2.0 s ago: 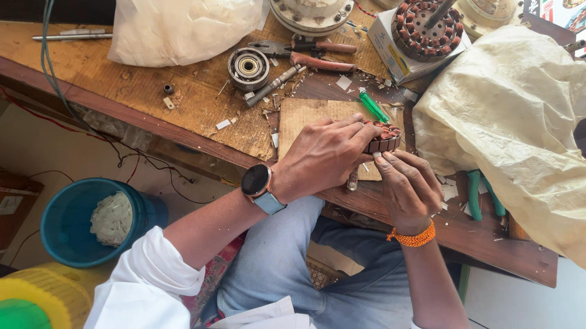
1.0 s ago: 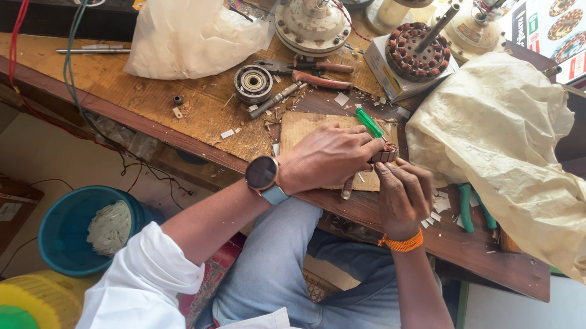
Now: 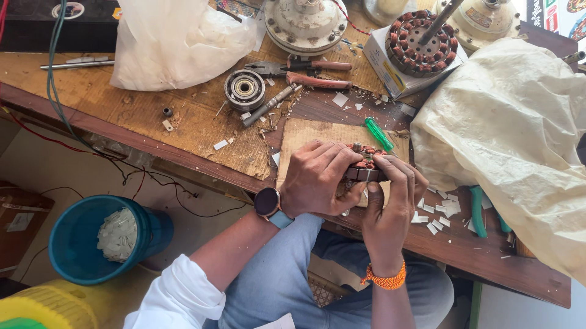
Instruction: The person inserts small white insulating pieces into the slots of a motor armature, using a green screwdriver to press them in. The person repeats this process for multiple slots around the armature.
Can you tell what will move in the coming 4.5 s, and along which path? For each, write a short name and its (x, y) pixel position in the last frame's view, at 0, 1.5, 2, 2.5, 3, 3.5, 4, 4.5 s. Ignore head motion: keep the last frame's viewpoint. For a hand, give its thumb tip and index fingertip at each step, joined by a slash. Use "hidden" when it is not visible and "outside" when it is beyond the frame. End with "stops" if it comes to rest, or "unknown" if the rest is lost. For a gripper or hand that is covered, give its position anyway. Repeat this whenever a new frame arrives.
small white insulating piece: hidden (440, 239) (405, 243) (419, 239) (436, 204) (433, 214) (429, 225) (430, 212)
left hand: (363, 184)/(356, 158) (388, 242)/(394, 225) (404, 250)/(403, 238) (411, 239)/(414, 238) (426, 203)/(419, 200) (429, 213)/(436, 184) (424, 236)/(437, 224) (425, 212)/(430, 206)
right hand: (370, 177)/(377, 157) (444, 241)/(450, 236) (405, 248)/(411, 242) (420, 237)/(424, 237) (434, 205)/(448, 193) (449, 207)/(461, 205) (438, 226)/(469, 194) (433, 214)/(451, 193)

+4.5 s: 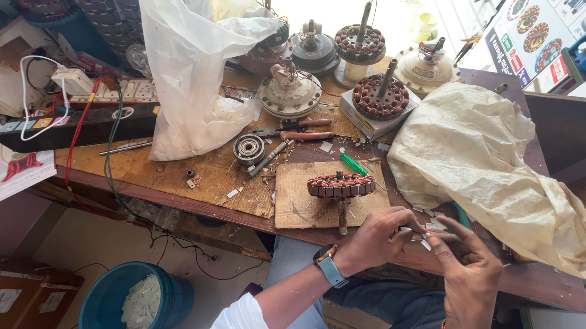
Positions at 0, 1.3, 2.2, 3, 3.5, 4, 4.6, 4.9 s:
copper-wound motor armature with shaft: (341, 186) (342, 187) (349, 190) (358, 189) (361, 190) (364, 185) (357, 198) (360, 196)
small white insulating piece: (424, 236) (369, 211) (370, 204) (374, 199) (375, 196) (376, 193) (360, 204) (373, 204)
left hand: (418, 236)/(421, 229) (336, 207)/(341, 173) (360, 206)/(366, 179) (363, 205)/(373, 175) (371, 202)/(375, 178) (370, 200)/(373, 176) (354, 211)/(368, 184) (364, 214)/(365, 180)
right hand: (429, 238)/(440, 217) (374, 209)/(376, 207) (376, 202)/(376, 203) (380, 203)/(375, 199) (382, 203)/(378, 200) (385, 202)/(378, 195) (366, 207)/(367, 203) (373, 204)/(391, 192)

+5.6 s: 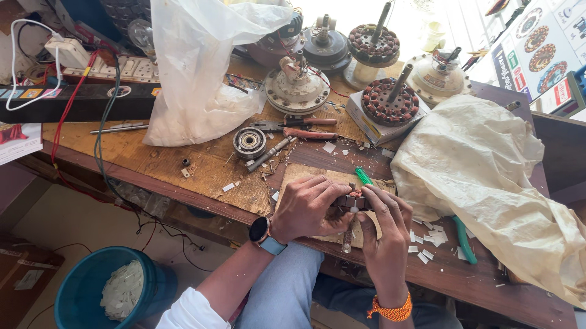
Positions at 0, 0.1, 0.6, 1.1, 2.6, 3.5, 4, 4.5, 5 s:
copper-wound motor armature with shaft: (353, 200) (353, 202) (357, 208) (363, 212) (347, 189) stops
small white insulating piece: (354, 209) (355, 211) (360, 216) (368, 218) hidden hidden hidden hidden hidden
small white insulating piece: hidden hidden hidden hidden (446, 281) (343, 278) (347, 263) (358, 257) (382, 241)
left hand: (350, 213)/(348, 188) (352, 216)/(349, 190) (357, 222)/(353, 199) (359, 225)/(359, 194) (352, 218)/(365, 173) (338, 281)/(338, 272) (344, 266)/(342, 264) (345, 261)/(356, 254) (346, 223)/(351, 209)
right hand: (359, 210)/(366, 188) (359, 213)/(367, 190) (364, 217)/(372, 201) (383, 228)/(386, 205) (439, 310)/(451, 281) (348, 282)/(350, 274) (351, 261)/(354, 261) (363, 264)/(373, 254) (385, 239)/(394, 238)

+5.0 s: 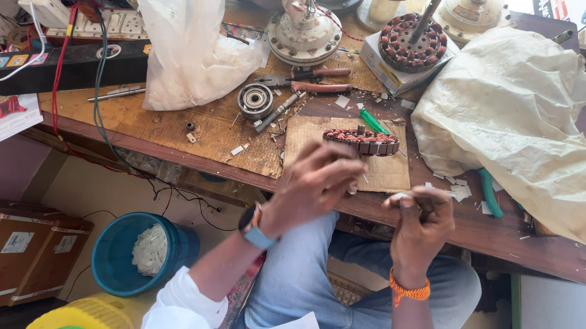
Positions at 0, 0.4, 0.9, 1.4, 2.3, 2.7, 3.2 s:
copper-wound motor armature with shaft: (361, 143) (375, 148) (382, 150) (386, 156) (389, 157) (388, 155) (385, 151)
small white insulating piece: (399, 196) (395, 163) (405, 164) (405, 171) (403, 170) (398, 166) (394, 163)
left hand: (362, 180)/(367, 166) (366, 160)/(384, 134) (386, 166)/(396, 138) (388, 174)/(399, 144) (391, 174)/(406, 144) (386, 168)/(402, 141) (385, 166)/(403, 135)
right hand: (403, 195)/(412, 194) (400, 162)/(407, 161) (407, 163)/(413, 166) (406, 169)/(415, 173) (405, 173)/(407, 172) (399, 169)/(398, 166) (399, 171)/(396, 164)

